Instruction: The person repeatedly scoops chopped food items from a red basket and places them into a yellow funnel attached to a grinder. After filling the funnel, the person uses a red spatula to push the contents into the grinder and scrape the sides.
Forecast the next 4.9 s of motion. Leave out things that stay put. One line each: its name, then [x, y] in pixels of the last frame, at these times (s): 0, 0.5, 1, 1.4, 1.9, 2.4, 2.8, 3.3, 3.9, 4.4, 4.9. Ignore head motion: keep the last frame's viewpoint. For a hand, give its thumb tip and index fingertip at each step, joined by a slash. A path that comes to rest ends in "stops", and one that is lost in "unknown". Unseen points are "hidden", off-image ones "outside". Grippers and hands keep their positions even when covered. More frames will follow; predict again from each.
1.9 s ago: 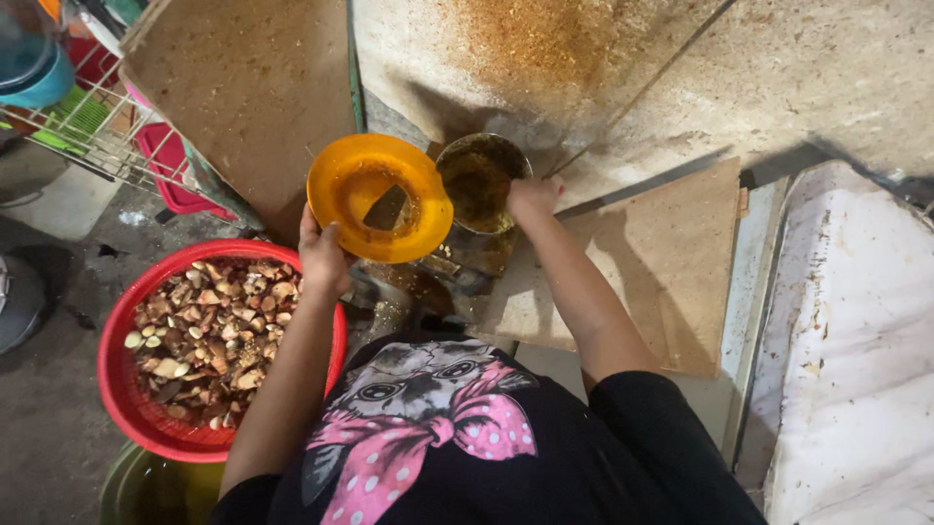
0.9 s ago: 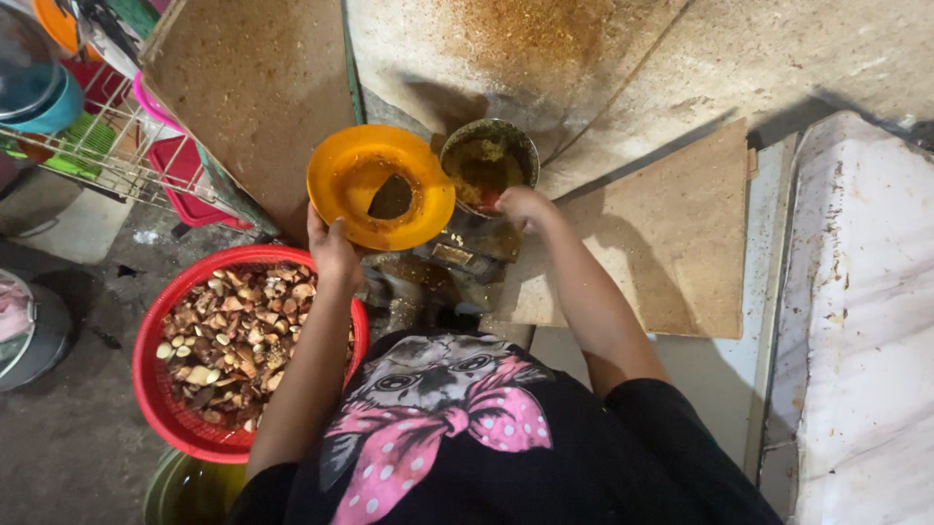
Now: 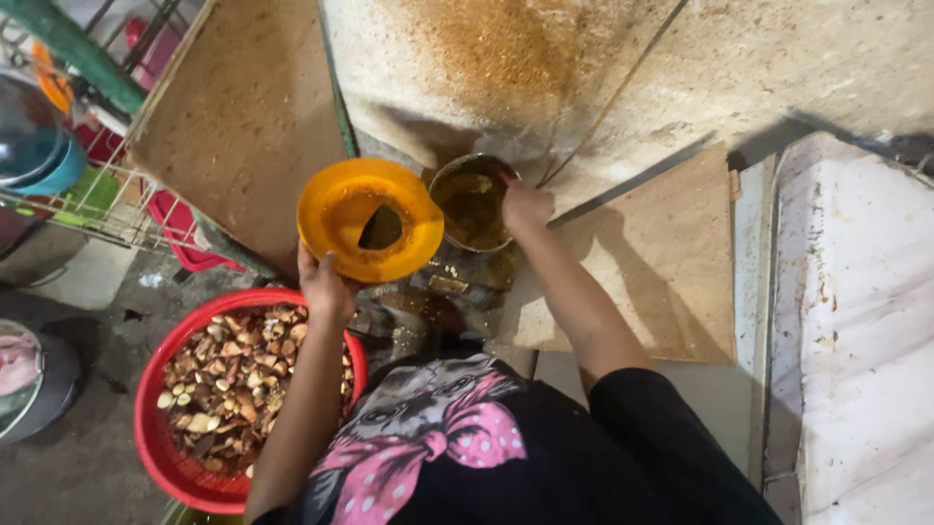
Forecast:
yellow plastic funnel lid: [371, 220] [348, 217] [377, 215] [381, 227] [377, 229] [386, 226] [384, 226] [387, 227] [393, 224] [380, 260] [358, 234]
red spatula: [506, 179] [495, 196] [482, 214] [478, 210] [480, 229] [496, 174] [502, 200] [500, 207] [497, 217] [541, 235] [547, 269]
left hand: [333, 254]/[308, 228] [314, 254]/[287, 225] [339, 246]/[319, 218] [339, 256]/[318, 230] [340, 259]/[317, 233] [347, 252]/[324, 225] [347, 255]/[324, 229] [349, 253]/[326, 224] [354, 253]/[330, 226] [336, 286]/[318, 256] [326, 274]/[299, 253]
right hand: [517, 192]/[518, 195] [482, 199]/[484, 205] [502, 224]/[498, 213] [496, 219]/[492, 210] [496, 227]/[497, 226] [524, 186]/[517, 172] [520, 208]/[522, 208] [505, 237]/[504, 233] [522, 246]/[514, 213] [534, 261]/[541, 246] [544, 284]/[543, 284]

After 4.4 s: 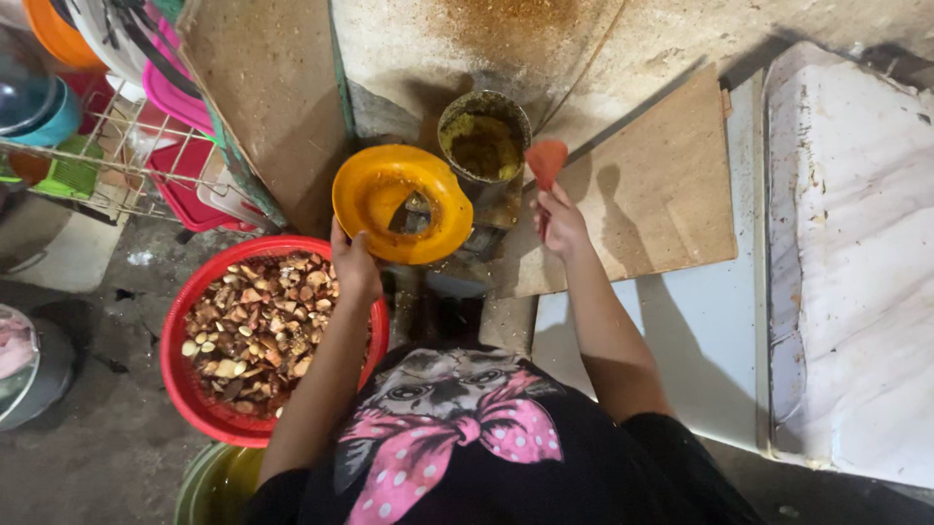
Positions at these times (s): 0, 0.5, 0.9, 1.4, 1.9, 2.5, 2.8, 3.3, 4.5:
yellow plastic funnel lid: [403, 204] [377, 182] [376, 159] [387, 154] [388, 139] [395, 155] [405, 154] [404, 156] [390, 166]
red spatula: [546, 171] [555, 201] [517, 135] [481, 137] [473, 135] [493, 172] [527, 146] [538, 135] [470, 150]
left hand: [364, 233]/[341, 207] [352, 224]/[321, 206] [356, 204]/[321, 190] [369, 201]/[333, 188] [363, 187]/[329, 169] [369, 195]/[337, 173] [378, 193]/[349, 174] [376, 190]/[347, 170] [363, 198]/[333, 184]
right hand: [542, 196]/[546, 182] [554, 216]/[553, 217] [516, 160]/[521, 139] [504, 141]/[503, 150] [504, 136]/[493, 141] [507, 168]/[502, 159] [555, 158]/[549, 151] [551, 157]/[551, 143] [489, 154]/[482, 144]

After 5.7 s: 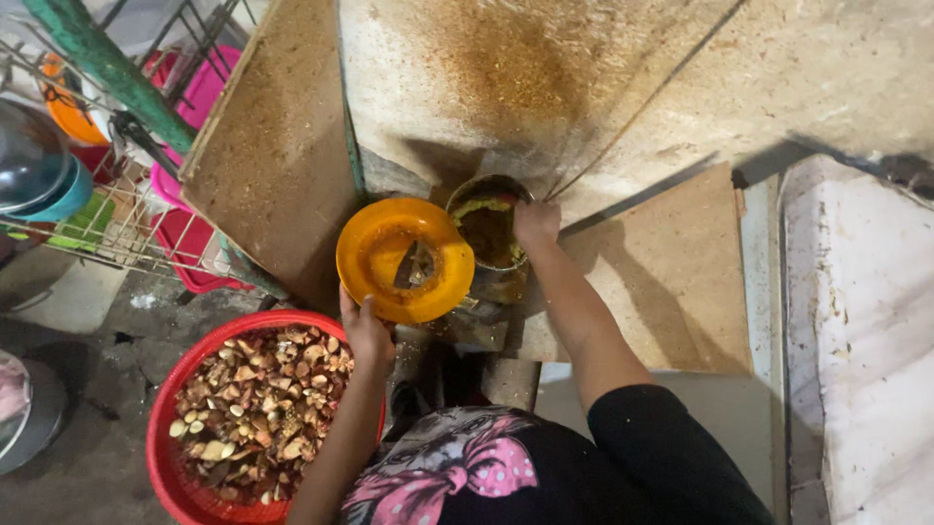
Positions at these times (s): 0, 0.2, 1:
red spatula: [506, 200] [512, 220] [506, 269]
right hand: [523, 210]/[527, 213] [528, 234]/[530, 235] [525, 273]/[516, 272]

